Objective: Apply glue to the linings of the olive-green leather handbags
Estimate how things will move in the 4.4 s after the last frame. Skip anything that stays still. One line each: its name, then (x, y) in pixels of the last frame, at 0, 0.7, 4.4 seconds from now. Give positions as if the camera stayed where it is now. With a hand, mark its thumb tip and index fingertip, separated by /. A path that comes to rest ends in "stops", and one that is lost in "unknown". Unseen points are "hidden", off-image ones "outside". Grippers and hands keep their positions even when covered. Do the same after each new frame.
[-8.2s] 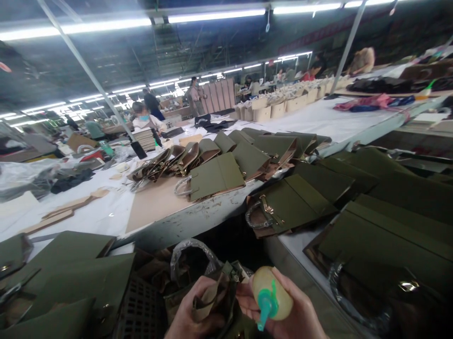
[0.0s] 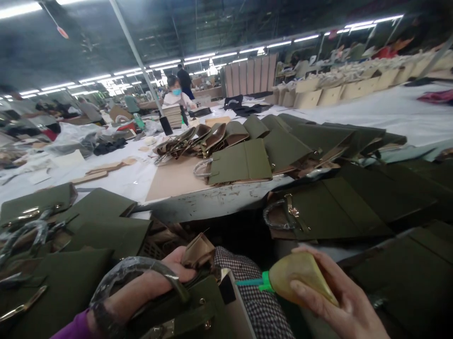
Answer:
yellow glue squeeze bottle with green nozzle: (299, 278) (292, 269) (329, 307)
right hand: (293, 274)/(292, 253) (278, 269)/(283, 246) (319, 297)/(313, 282)

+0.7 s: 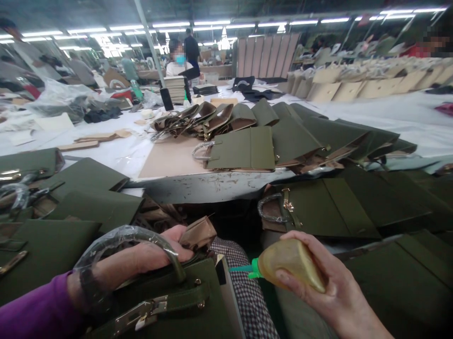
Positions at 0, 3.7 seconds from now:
yellow glue squeeze bottle with green nozzle: (289, 264) (320, 303)
right hand: (274, 262)/(281, 239) (313, 293)/(305, 277)

